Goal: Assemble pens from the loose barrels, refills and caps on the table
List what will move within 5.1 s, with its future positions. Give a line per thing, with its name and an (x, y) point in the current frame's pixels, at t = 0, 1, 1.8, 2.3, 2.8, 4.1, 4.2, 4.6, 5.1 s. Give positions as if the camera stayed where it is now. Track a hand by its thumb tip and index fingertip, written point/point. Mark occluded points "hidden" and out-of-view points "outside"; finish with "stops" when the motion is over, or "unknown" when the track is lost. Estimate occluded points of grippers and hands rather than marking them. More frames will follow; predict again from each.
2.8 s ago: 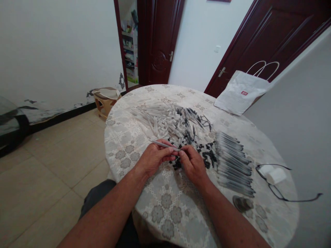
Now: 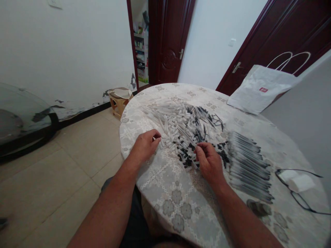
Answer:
translucent pen barrel with refill: (186, 141) (186, 142) (179, 143) (180, 144) (179, 145) (210, 162) (233, 167) (246, 183) (248, 182)
clear pen cap: hidden (163, 146) (162, 131) (166, 134) (167, 135) (195, 155) (218, 160) (233, 177) (237, 178)
left hand: (160, 140)/(162, 139) (160, 154)/(165, 151) (162, 130)/(160, 130) (165, 132)/(163, 132) (166, 132)/(165, 133) (177, 139)/(174, 139) (174, 140)/(172, 138) (170, 140)/(166, 138) (166, 140)/(164, 137)
right hand: (197, 148)/(197, 147) (197, 150)/(196, 148) (191, 153)/(191, 151) (191, 153)/(190, 151) (190, 155)/(186, 151) (224, 169)/(222, 169) (245, 176)/(242, 175) (265, 188)/(260, 186) (262, 180)/(256, 177)

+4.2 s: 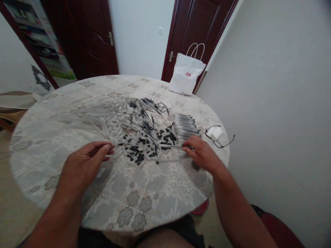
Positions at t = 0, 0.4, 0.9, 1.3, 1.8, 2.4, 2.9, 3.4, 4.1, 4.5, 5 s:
translucent pen barrel with refill: (176, 146) (190, 152) (189, 151) hidden hidden hidden hidden hidden hidden hidden hidden
clear pen cap: (164, 145) (182, 152) (182, 152) hidden hidden hidden hidden hidden hidden hidden hidden
translucent pen barrel: hidden hidden hidden hidden hidden hidden hidden hidden (78, 155) (95, 144) (107, 143)
black ink refill: hidden hidden hidden hidden hidden (151, 135) (139, 136) (131, 145) (133, 144) (131, 147) (133, 147)
left hand: (111, 146)/(110, 145) (109, 149)/(106, 147) (105, 150)/(104, 146) (106, 153)/(107, 147) (101, 154)/(105, 148) (105, 156)/(110, 151) (94, 151)/(101, 146) (88, 148)/(93, 143) (76, 160)/(78, 161) (97, 144)/(99, 142) (111, 143)/(111, 141)
right hand: (184, 149)/(182, 149) (200, 149)/(198, 149) (195, 145)/(193, 145) (152, 149)/(152, 150) (154, 147)/(159, 149) (155, 142)/(156, 143) (149, 144)/(144, 140) (144, 149)/(138, 147) (143, 148)/(139, 139) (140, 149)/(139, 151) (142, 149)/(140, 150)

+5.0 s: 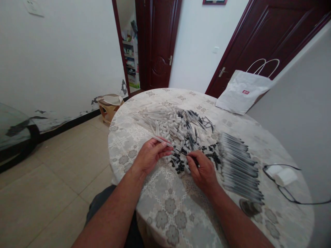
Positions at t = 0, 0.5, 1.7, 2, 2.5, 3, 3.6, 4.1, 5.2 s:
translucent pen barrel: (164, 143) (172, 151) (155, 141) (159, 143) (165, 146) (167, 148) (168, 149) (170, 150) (169, 151)
left hand: (168, 144)/(166, 142) (179, 155)/(178, 154) (164, 142)/(163, 143) (166, 144)/(165, 143) (173, 149)/(171, 147) (177, 152)/(176, 150) (178, 153)/(177, 151) (179, 155)/(179, 153) (180, 156)/(180, 155)
right hand: (190, 158)/(188, 159) (187, 159)/(184, 158) (185, 166)/(183, 166) (186, 166)/(183, 167) (187, 157)/(186, 155) (184, 158)/(184, 155) (185, 158)/(185, 155) (188, 155)/(185, 162) (188, 157)/(187, 167)

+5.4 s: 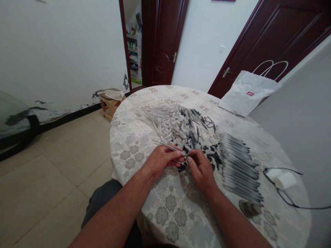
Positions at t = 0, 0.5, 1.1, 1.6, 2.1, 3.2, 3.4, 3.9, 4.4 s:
translucent pen barrel: (172, 149) (173, 149) (175, 150) (184, 144) (182, 145) stops
clear pen cap: hidden hidden hidden hidden (153, 137) (169, 137) (170, 137) (172, 139) (175, 139)
left hand: (183, 153)/(182, 152) (183, 154)/(182, 153) (186, 156)/(185, 158) (151, 139)/(156, 137) (155, 138)/(157, 137) (169, 134)/(168, 132) (170, 133)/(168, 133) (172, 135)/(171, 135) (177, 137)/(175, 136)

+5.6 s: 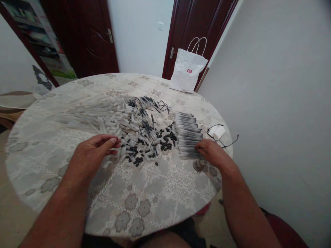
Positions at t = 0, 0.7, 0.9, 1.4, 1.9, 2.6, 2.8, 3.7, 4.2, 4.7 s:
black ink refill: hidden hidden hidden (134, 138) (135, 134) (142, 134) (140, 136) (136, 139) (137, 137) (132, 141)
translucent pen barrel: hidden hidden hidden hidden hidden hidden hidden (105, 142) (93, 140) (90, 142)
left hand: (119, 140)/(117, 139) (110, 144)/(111, 142) (99, 146)/(102, 143) (103, 148)/(107, 142) (107, 150)/(117, 140) (106, 142)/(111, 135) (99, 142)/(103, 132) (106, 150)/(112, 147) (100, 145)/(101, 142) (94, 139)/(94, 140)
right hand: (200, 149)/(196, 150) (144, 149)/(147, 144) (145, 147)/(146, 145) (150, 141)/(143, 140) (148, 137)/(143, 136) (156, 136)/(151, 136) (155, 137)/(150, 137) (152, 141)/(146, 141) (151, 140)/(148, 138) (146, 143)/(146, 141)

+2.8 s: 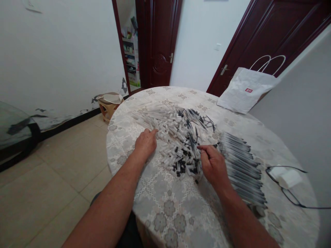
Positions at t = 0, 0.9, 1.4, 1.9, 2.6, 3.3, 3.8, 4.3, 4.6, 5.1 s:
black ink refill: (188, 145) (184, 147) (187, 145) (181, 147) (182, 146) (178, 153) hidden hidden hidden hidden
translucent pen barrel: hidden (159, 140) (153, 136) (153, 137) (156, 138) (172, 150) (157, 136) stops
left hand: (154, 138)/(157, 131) (158, 147)/(162, 146) (156, 141)/(157, 139) (156, 136)/(155, 137) (160, 138)/(157, 139) (178, 152)/(177, 151) (158, 136)/(159, 137) (159, 137)/(158, 138) stops
right hand: (203, 151)/(197, 149) (199, 153)/(193, 151) (200, 152)/(197, 149) (194, 154)/(193, 152) (196, 154)/(196, 151) (187, 159)/(187, 158) (197, 153)/(195, 151) (184, 169)/(182, 166) (184, 172)/(183, 169) (184, 169)/(183, 167)

